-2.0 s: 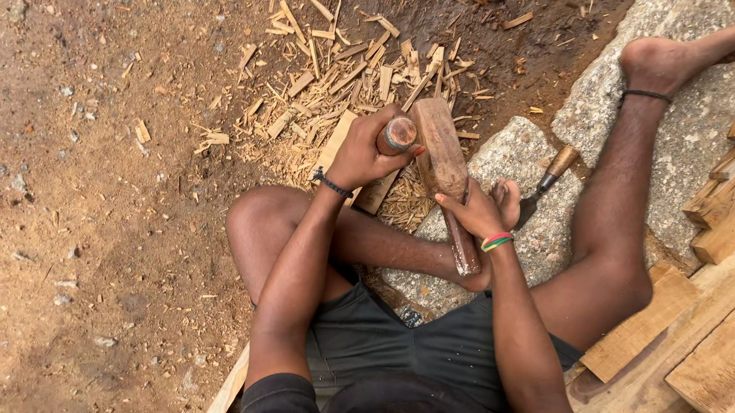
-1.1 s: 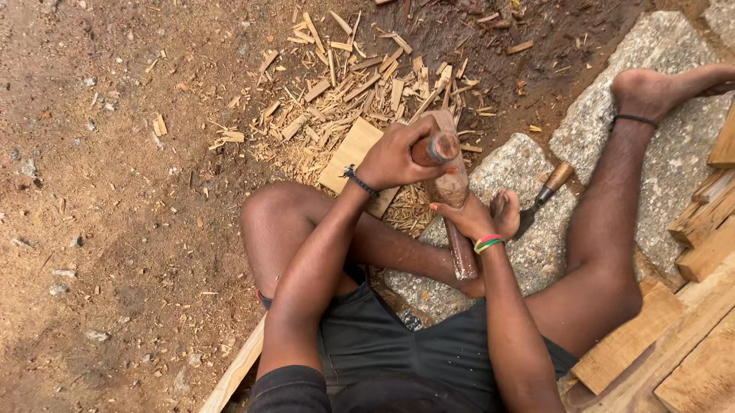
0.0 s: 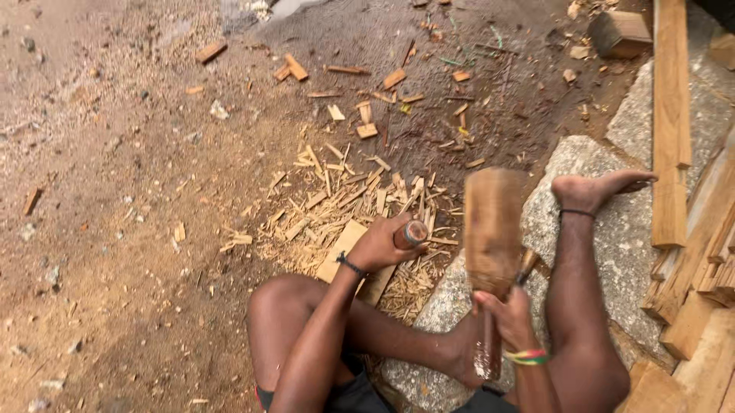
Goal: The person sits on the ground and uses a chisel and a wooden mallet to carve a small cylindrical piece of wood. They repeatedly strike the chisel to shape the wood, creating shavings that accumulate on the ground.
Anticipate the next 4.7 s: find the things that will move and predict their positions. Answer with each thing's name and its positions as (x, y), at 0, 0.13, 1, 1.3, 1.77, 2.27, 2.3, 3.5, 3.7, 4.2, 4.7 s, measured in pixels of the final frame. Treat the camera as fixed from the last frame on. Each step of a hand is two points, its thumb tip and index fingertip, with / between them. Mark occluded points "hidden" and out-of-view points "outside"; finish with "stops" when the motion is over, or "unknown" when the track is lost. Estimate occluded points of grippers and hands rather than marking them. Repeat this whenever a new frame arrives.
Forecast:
wooden mallet: (493, 252) (593, 244) (710, 250) (492, 241) (675, 283) (489, 225) (500, 225) (586, 236) (661, 258) (476, 236) (658, 245)
right hand: (478, 296)/(482, 287) (531, 299)/(540, 282) (623, 253)/(655, 234) (486, 287)/(528, 246) (585, 275)/(636, 262) (479, 274)/(509, 235) (484, 276)/(512, 241) (514, 267)/(564, 228) (557, 179)/(607, 165) (493, 286)/(532, 238) (635, 282)/(687, 255)

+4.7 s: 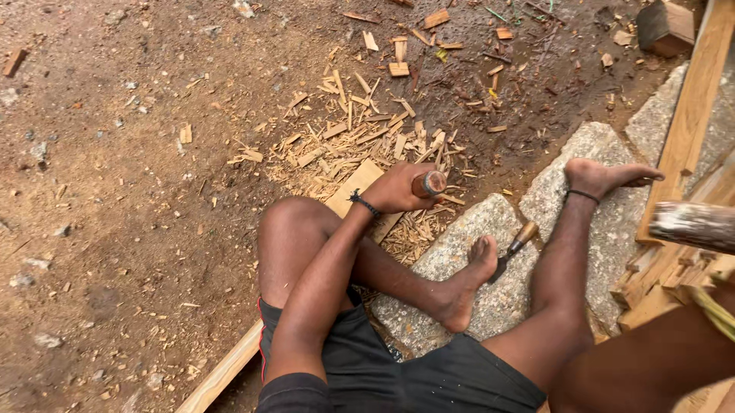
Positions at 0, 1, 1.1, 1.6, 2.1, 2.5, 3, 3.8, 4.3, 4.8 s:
wooden mallet: (703, 227) (466, 203) (468, 207) (482, 239) (461, 235) (458, 228) (466, 234) stops
narrow chisel with reddish-brown handle and green band: (427, 185) (409, 191) (413, 189) (417, 178) (377, 178) (365, 154) (357, 160) (388, 165) (388, 161) (418, 177)
left hand: (439, 206)/(433, 188) (424, 205)/(426, 188) (425, 204)/(423, 187) (440, 187)/(424, 177) (408, 192)/(398, 184) (389, 174)/(379, 158) (381, 164)/(366, 150) (410, 186)/(396, 161) (418, 167)/(398, 153) (445, 184)/(425, 165)
right hand: (672, 260)/(727, 241) (484, 263)/(515, 212) (477, 269)/(508, 221) (451, 277)/(455, 272) (442, 268)/(449, 260) (440, 263)/(447, 256) (446, 272)/(460, 249) (446, 272)/(454, 265) (444, 272)/(455, 258) (443, 269)/(453, 259)

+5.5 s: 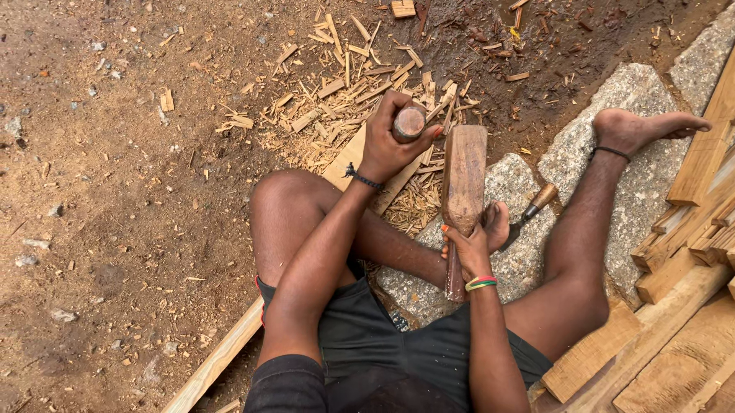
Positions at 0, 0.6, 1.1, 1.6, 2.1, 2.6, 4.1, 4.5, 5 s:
wooden mallet: (464, 193) (464, 191) (467, 191) (464, 187) (464, 189) (483, 190) outside (525, 164) (706, 231)
narrow chisel with reddish-brown handle and green band: (407, 125) (418, 115) (442, 129) (427, 81) (458, 107) (454, 108) (455, 121) stops
left hand: (438, 132)/(413, 113) (443, 133)/(429, 121) (464, 141)/(454, 119) (455, 99)/(442, 86) (472, 129)/(466, 106) (471, 131)/(470, 99) (464, 148)/(459, 125) (466, 153)/(469, 123) (469, 148)/(468, 115)
right hand: (445, 228)/(458, 216) (446, 225)/(455, 218) (446, 223)/(454, 215) (445, 223)/(453, 217) (443, 225)/(453, 216) (452, 228)/(497, 205) (719, 219)/outside (498, 222)/(559, 183) (719, 227)/outside

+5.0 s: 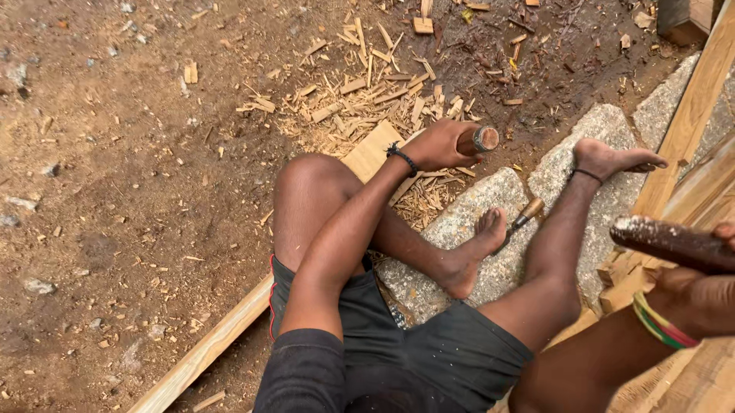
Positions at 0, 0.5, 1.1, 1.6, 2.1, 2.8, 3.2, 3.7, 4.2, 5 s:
wooden mallet: (683, 247) (585, 193) (509, 159) (569, 247) (573, 236) (530, 174) (503, 178) (615, 226) (560, 249) (600, 247)
narrow chisel with reddish-brown handle and green band: (474, 141) (469, 148) (453, 140) (460, 145) (438, 109) (446, 145) (440, 155) (458, 142) (457, 128) (443, 110)
left hand: (482, 165)/(482, 137) (479, 170)/(480, 142) (469, 162)/(468, 148) (467, 170)/(468, 148) (456, 132)/(446, 122) (461, 166)/(464, 144) (459, 174)/(459, 158) (458, 168)/(462, 147) (465, 156)/(460, 144) (462, 133)/(451, 124)
right hand: (695, 242)/(713, 238) (531, 230)/(586, 212) (531, 218)/(573, 190) (516, 279)/(541, 270) (512, 269)/(546, 259) (539, 222)/(591, 193) (523, 230)/(565, 200) (547, 268)/(584, 261) (516, 285)/(550, 271) (524, 280)/(550, 274)

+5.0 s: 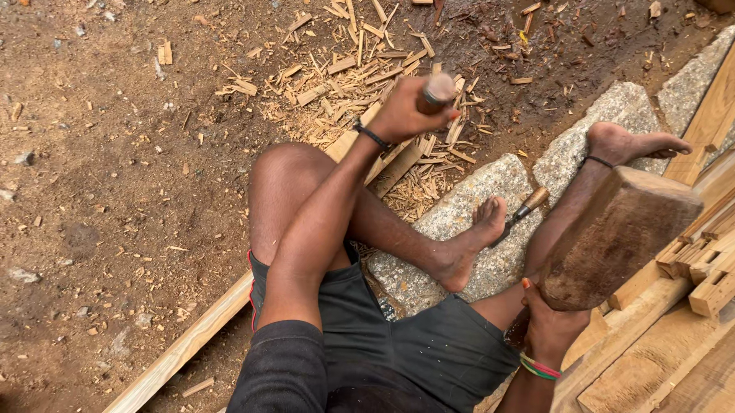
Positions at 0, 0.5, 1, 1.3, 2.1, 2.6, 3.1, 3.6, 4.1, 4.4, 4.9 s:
wooden mallet: (609, 247) (503, 177) (502, 178) (487, 172) (433, 174) (433, 174) (433, 174) (433, 174) (438, 193) (441, 182) (441, 184)
narrow chisel with reddish-brown handle and green band: (433, 96) (430, 122) (428, 144) (418, 145) (334, 103) (348, 102) (348, 108) (338, 121) stops
wide chisel with light wooden handle: (520, 212) (520, 212) (520, 212) (520, 212) (520, 212) (516, 227) (533, 217) (488, 147) (474, 151) (470, 158) (465, 156)
left hand: (459, 121)/(448, 110) (460, 165)/(459, 140) (450, 167)/(450, 143) (446, 162)/(441, 146) (361, 121)/(344, 104) (376, 101)/(359, 72) (389, 118)/(374, 95) (496, 181)/(491, 157) (469, 182)/(466, 162) (468, 189)/(467, 170) (462, 184)/(469, 158)
right hand: (524, 279)/(553, 273) (517, 225)/(582, 203) (510, 223)/(565, 198) (502, 229)/(552, 196) (466, 206)/(477, 198) (489, 245)/(512, 244) (512, 235)/(511, 243) (448, 181)/(461, 194) (438, 229)/(450, 228) (434, 221)/(432, 215) (439, 214)/(433, 214)

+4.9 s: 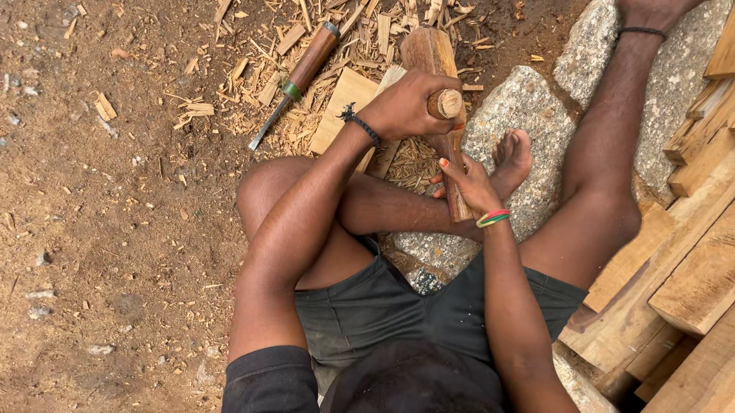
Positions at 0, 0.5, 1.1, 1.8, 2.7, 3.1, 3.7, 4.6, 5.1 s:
wooden mallet: (441, 115) (443, 106) (475, 109) (678, 248) (685, 186) (462, 132) (618, 157) (514, 110) (686, 209)
wide chisel with light wooden handle: (443, 104) (447, 107) (448, 106) (442, 118) (426, 116) (426, 117) (427, 117) (428, 124) (425, 124)
left hand: (455, 128)/(457, 89) (459, 130)/(460, 94) (456, 130)/(460, 90) (455, 140)/(460, 106) (442, 137)/(436, 119) (433, 144)/(440, 112) (443, 140)/(442, 117) (440, 142)/(444, 115) (437, 145)/(441, 117)
right hand: (442, 162)/(438, 157) (445, 159)/(442, 159) (451, 175)/(460, 163) (665, 238)/(691, 225) (576, 196)/(605, 195) (489, 204)/(514, 193) (522, 223)/(533, 223) (508, 198)/(539, 184) (559, 223)/(606, 219)

